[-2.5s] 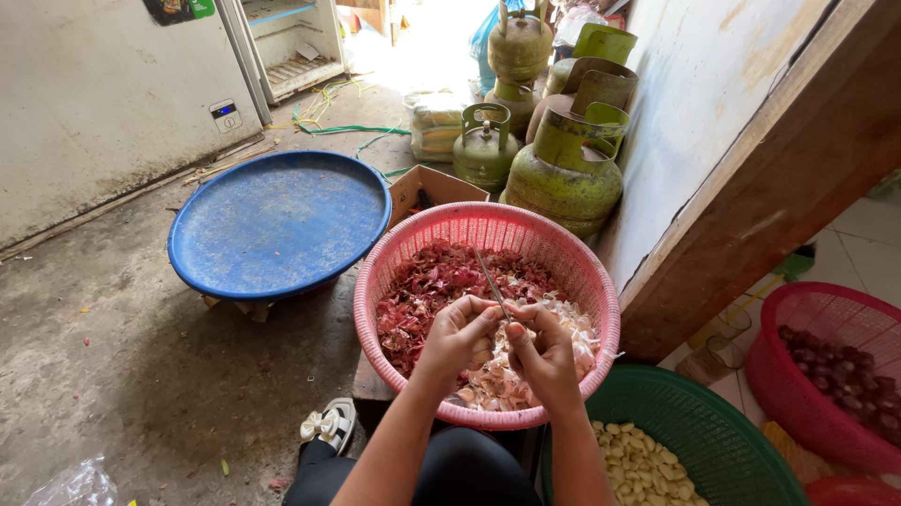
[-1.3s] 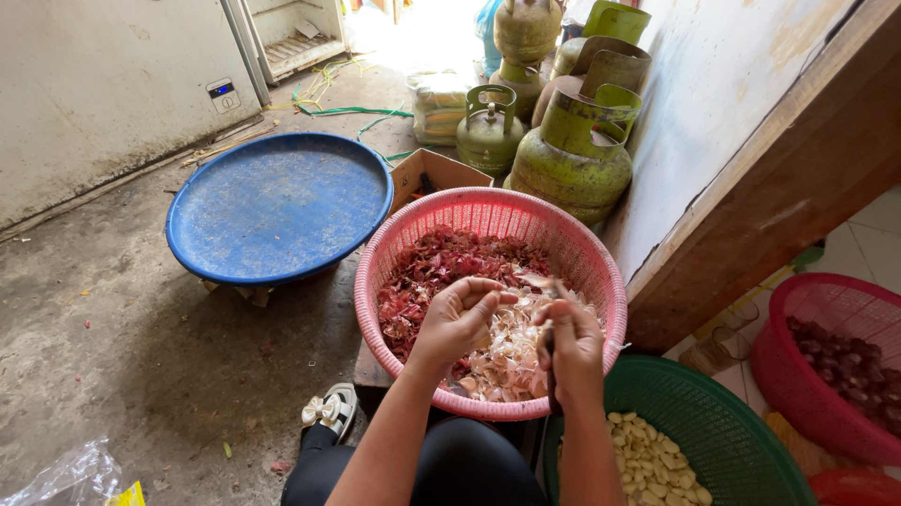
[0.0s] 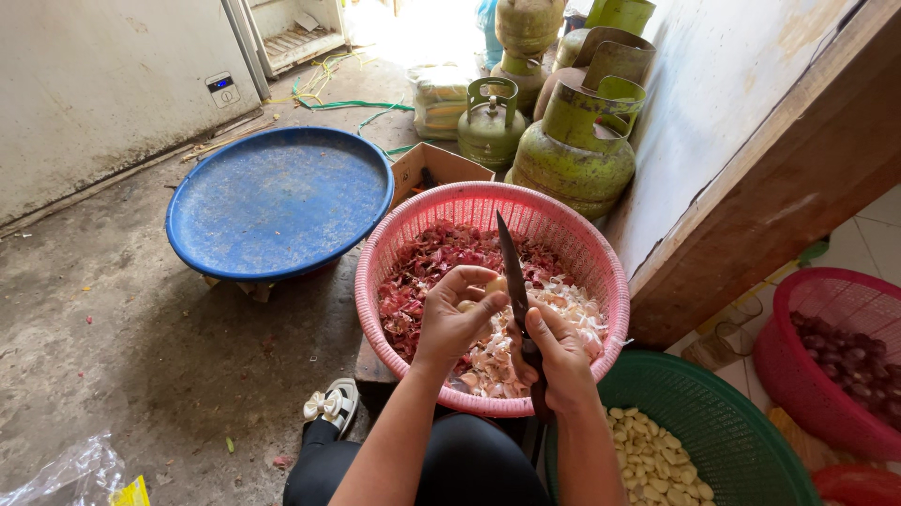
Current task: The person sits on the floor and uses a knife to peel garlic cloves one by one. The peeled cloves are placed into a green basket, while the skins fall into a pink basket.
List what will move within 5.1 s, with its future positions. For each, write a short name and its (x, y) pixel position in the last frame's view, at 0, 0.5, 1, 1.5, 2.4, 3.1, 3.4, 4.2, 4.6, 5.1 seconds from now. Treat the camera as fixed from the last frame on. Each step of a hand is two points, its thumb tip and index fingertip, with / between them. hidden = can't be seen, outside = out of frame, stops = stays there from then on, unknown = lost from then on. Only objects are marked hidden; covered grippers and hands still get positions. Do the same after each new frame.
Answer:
dark-handled kitchen knife: (520, 309) (538, 307) (577, 315) (652, 374) (555, 324) (525, 322) (515, 315) (557, 319) (591, 320) (534, 330)
garlic clove: (497, 285) (490, 286) (524, 323) (623, 402) hidden hidden hidden hidden hidden hidden
garlic clove: hidden hidden hidden hidden (525, 332) (503, 314) (501, 322) (510, 322) (537, 319) (522, 326)
left hand: (501, 296)/(494, 281) (485, 283)/(495, 274) (516, 316)/(519, 302) (547, 331)/(565, 346) (516, 322)/(528, 323) (483, 299)/(501, 296) (483, 300)/(498, 297) (493, 292)/(504, 294) (532, 325)/(536, 321) (527, 322)/(531, 311)
right hand: (535, 309)/(511, 315) (558, 309)/(530, 324) (550, 328)/(551, 314) (619, 390)/(626, 380) (524, 349)/(528, 345) (500, 339)/(516, 324) (508, 337)/(513, 333) (531, 320)/(527, 317) (543, 327)/(544, 311) (549, 353)/(546, 305)

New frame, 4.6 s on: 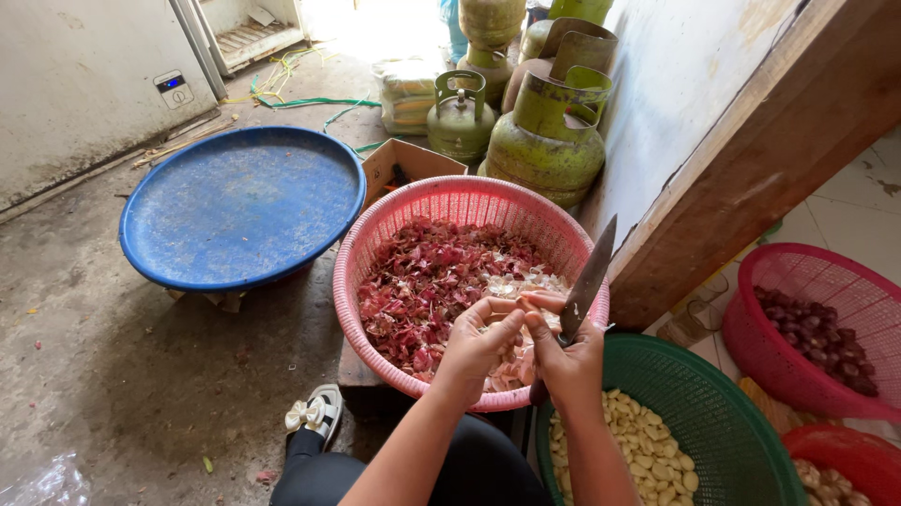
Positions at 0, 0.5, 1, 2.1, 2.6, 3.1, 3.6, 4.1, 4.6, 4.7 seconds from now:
dark-handled kitchen knife: (577, 306) (523, 320) (527, 328) (553, 324) (555, 326) (567, 344) (527, 340) (537, 332) stops
garlic clove: (524, 309) (509, 317) (506, 325) (536, 323) (540, 330) (518, 317) (509, 309) (511, 309) (514, 317) (514, 316)
left hand: (519, 315)/(522, 311) (514, 313)/(517, 301) (517, 322)/(523, 322) (522, 326)/(528, 314) (530, 335)/(538, 323) (518, 330)/(525, 306) (509, 320)/(509, 296) (515, 320)/(510, 303) (509, 316)/(517, 319) (507, 316)/(516, 318)
right hand: (531, 317)/(531, 301) (539, 342)/(532, 295) (533, 346)/(535, 303) (565, 329)/(546, 326) (568, 327)/(548, 327) (570, 317)/(560, 293) (527, 332)/(516, 306) (550, 328)/(525, 330) (557, 333)/(533, 335) (556, 332)/(531, 338)

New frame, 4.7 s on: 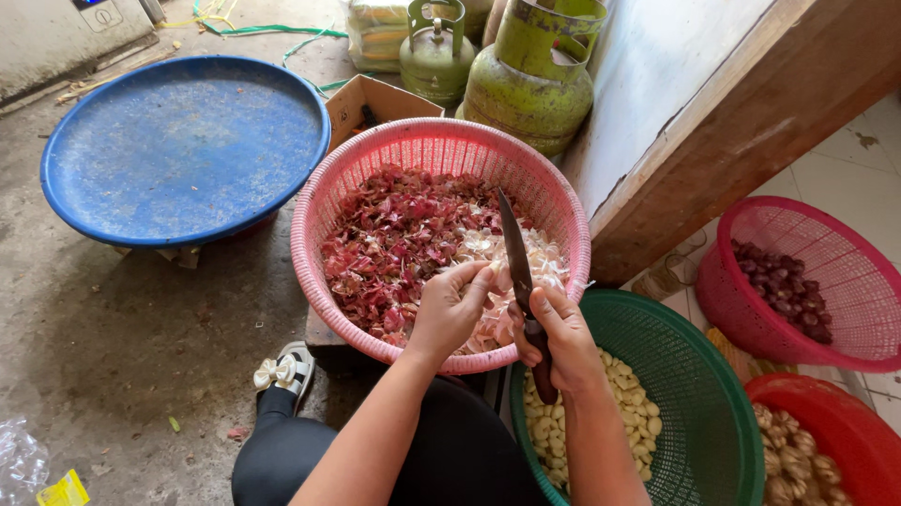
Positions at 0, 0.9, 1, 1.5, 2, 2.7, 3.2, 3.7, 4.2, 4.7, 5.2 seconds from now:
dark-handled kitchen knife: (524, 292) (557, 297) (555, 306) (545, 273) (521, 254) (536, 265) (520, 282) (475, 269) (458, 250) (480, 274) (492, 274)
garlic clove: (497, 273) (459, 255) (479, 265) (543, 322) hidden hidden hidden hidden hidden hidden hidden
garlic clove: hidden hidden hidden hidden (463, 281) (467, 271) (486, 251) (461, 271) (457, 267) (462, 245) (460, 256)
left hand: (490, 273)/(499, 275) (446, 257)/(470, 256) (467, 262)/(489, 264) (542, 325)/(550, 331) (451, 263)/(462, 249) (454, 243)/(479, 238) (473, 255)/(477, 254) (466, 257)/(478, 261) (459, 250)/(464, 261) (456, 249)/(460, 247) (447, 249)/(467, 246)
right hand: (542, 290)/(516, 296) (575, 287)/(551, 298) (557, 278)/(540, 301) (552, 278)/(555, 270) (499, 278)/(514, 275) (514, 266)/(499, 259) (528, 276)/(513, 235) (487, 295)/(496, 252) (470, 277)/(479, 258) (470, 250)/(467, 260) (513, 271)/(484, 273)

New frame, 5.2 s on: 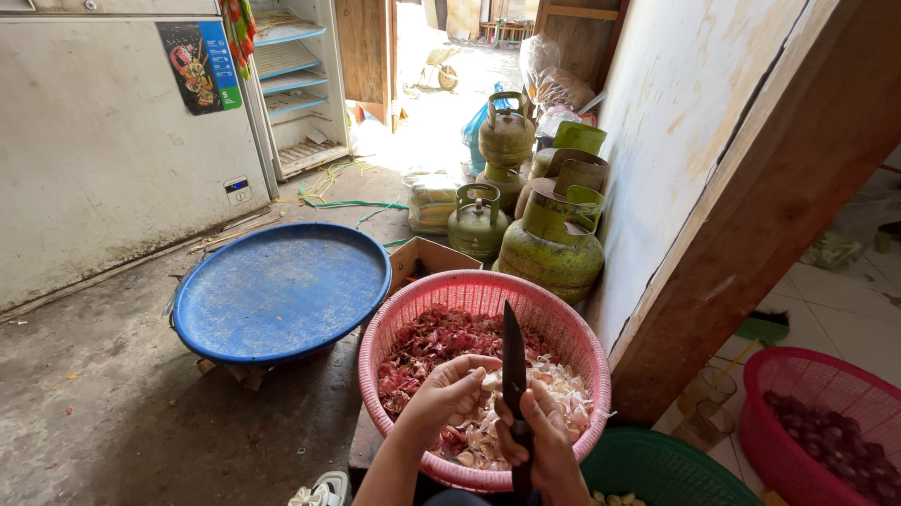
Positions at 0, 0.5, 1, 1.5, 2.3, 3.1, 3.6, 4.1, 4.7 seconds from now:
dark-handled kitchen knife: (515, 394) (521, 390) (527, 414) (490, 372) (508, 401) (512, 395) (542, 394) (590, 391) (543, 382)
garlic clove: (490, 378) (504, 393) (491, 374) (486, 372) (493, 372) (494, 371) (487, 371) (618, 505) hidden
garlic clove: hidden hidden hidden hidden hidden hidden hidden (580, 484) (499, 403)
left hand: (479, 371)/(495, 370) (499, 395)/(499, 391) (491, 383)/(494, 364) (492, 380)/(493, 365) (494, 376)/(492, 365) (490, 371)/(491, 361) (484, 368)/(491, 358) outside/(612, 472) (489, 392)/(502, 373)
right hand: (532, 391)/(509, 393) (533, 390)/(522, 399) (526, 392)/(520, 368) (496, 402)/(498, 368) (505, 401)/(502, 366) (525, 396)/(505, 392) (559, 388)/(528, 411) (612, 413)/(603, 383) (531, 406)/(537, 395)

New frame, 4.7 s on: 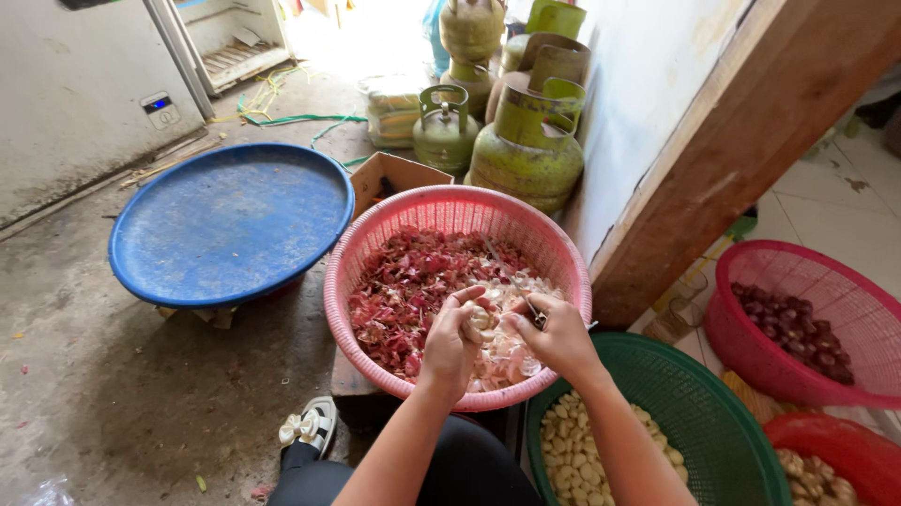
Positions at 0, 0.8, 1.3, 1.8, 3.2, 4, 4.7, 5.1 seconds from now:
dark-handled kitchen knife: (522, 295) (496, 307) (531, 297) (481, 309) (513, 319) (491, 307) (499, 320) (517, 323)
garlic clove: (477, 319) (469, 306) (505, 301) (478, 312) (503, 312) (481, 305) (486, 303) (493, 304)
left hand: (467, 309)/(479, 289) (460, 293)/(463, 287) (502, 306)/(505, 291) (480, 303)/(485, 300) (501, 311)/(495, 312) (491, 306)/(490, 297) (491, 305)/(486, 299) (482, 301)/(488, 289)
right hand: (510, 320)/(516, 308) (485, 309)/(486, 308) (513, 300)/(507, 286) (494, 328)/(496, 284) (525, 320)/(509, 317) (505, 325)/(493, 297) (506, 323)/(492, 296) (533, 317)/(505, 305)

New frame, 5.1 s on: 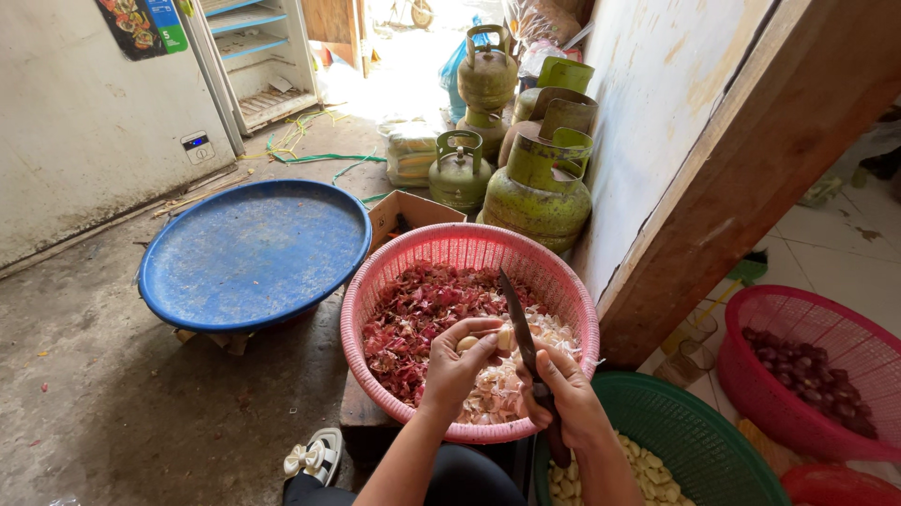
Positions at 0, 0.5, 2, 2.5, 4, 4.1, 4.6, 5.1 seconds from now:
dark-handled kitchen knife: (529, 358) (535, 359) (550, 339) (561, 343) (494, 315) (494, 321) (496, 344) (532, 330)
garlic clove: (467, 343) (472, 344) (560, 436) (453, 377) (455, 366) (453, 367) (461, 351) (445, 349)
left hand: (495, 335)/(501, 324) (504, 345)/(503, 338) (597, 451)/(586, 427) (482, 366)/(480, 364) (441, 353)/(441, 345) (441, 351)/(441, 345) (461, 346)/(456, 336) (462, 343)/(462, 340)
right hand: (545, 353)/(517, 340) (551, 352)/(524, 343) (561, 362)/(557, 331) (555, 358)/(550, 345) (491, 349)/(495, 301) (479, 353)/(480, 334) (471, 365)/(471, 366) (501, 342)/(498, 329)

